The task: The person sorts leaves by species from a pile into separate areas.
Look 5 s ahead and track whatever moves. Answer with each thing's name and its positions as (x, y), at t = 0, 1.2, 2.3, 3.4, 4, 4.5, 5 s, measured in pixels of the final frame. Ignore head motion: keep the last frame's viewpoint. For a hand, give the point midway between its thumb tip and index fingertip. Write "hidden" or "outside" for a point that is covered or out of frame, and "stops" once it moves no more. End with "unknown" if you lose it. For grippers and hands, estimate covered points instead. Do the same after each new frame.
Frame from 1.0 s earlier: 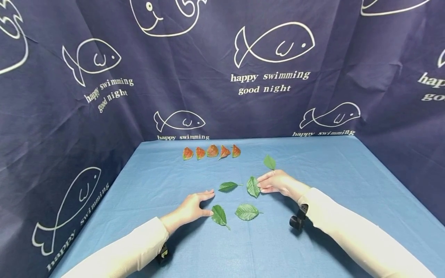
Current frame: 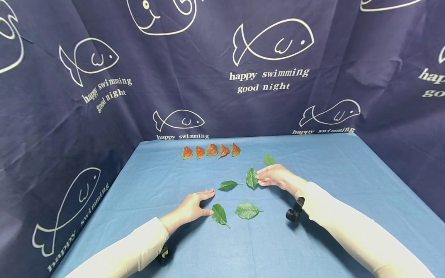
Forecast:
green leaf: (252, 178) (253, 163) stops
right hand: (260, 176) (261, 162) (263, 159) (268, 150) (263, 156) (260, 165) (255, 172)

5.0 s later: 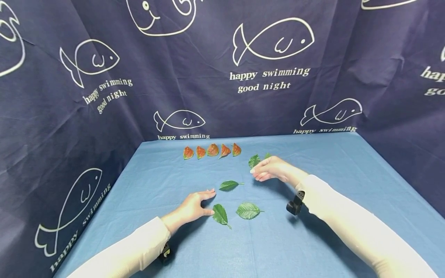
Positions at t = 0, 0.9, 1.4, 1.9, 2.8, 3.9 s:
right hand: (256, 172) (252, 184) (249, 183) (250, 188) (251, 199) (253, 206)

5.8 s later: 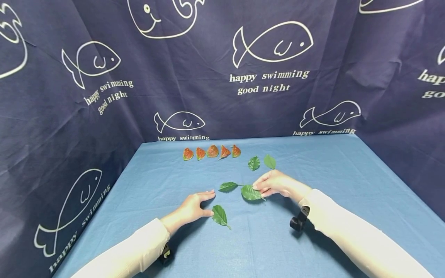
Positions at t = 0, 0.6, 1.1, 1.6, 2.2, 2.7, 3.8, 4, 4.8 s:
broad green leaf: (252, 193) (255, 185) (260, 179) (266, 170) (274, 164) (280, 159) (286, 161) stops
right hand: (257, 189) (261, 182) (266, 176) (274, 168) (281, 161) (290, 158) (294, 160) (294, 160) (297, 158)

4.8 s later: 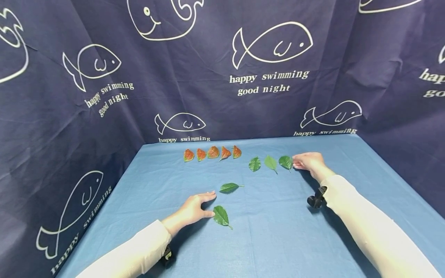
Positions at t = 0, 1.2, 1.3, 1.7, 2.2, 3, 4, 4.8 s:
dark green leaf: (229, 188) (229, 188) (229, 188) (229, 188) (229, 188) (228, 188) (228, 190) (240, 167)
green leaf: (221, 215) (221, 215) (221, 215) (221, 215) (222, 216) (223, 220) (225, 221) (244, 202)
left hand: (219, 205) (221, 205) (222, 205) (224, 205) (228, 212) (226, 217) (225, 217) (243, 201)
right hand: (297, 158) (275, 155) (271, 156) (257, 158) (241, 166) (233, 182) (233, 187) (247, 165)

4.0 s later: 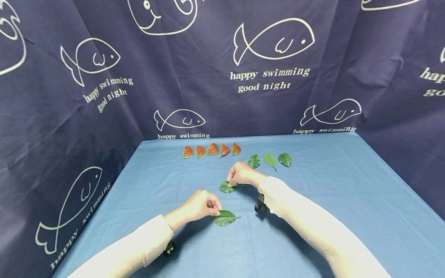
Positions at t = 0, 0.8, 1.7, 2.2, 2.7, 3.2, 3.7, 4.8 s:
dark green leaf: (228, 187) (240, 165) (265, 147) (277, 145) (288, 146) (300, 148) (309, 151) (318, 156)
green leaf: (225, 218) (244, 199) (259, 175) (265, 166) (275, 161) (286, 159) (291, 158) (298, 160)
left hand: (225, 214) (243, 199) (259, 178) (266, 169) (276, 164) (287, 161) (294, 162) (302, 162)
right hand: (232, 185) (247, 163) (274, 147) (285, 146) (297, 147) (309, 148) (318, 152) (326, 156)

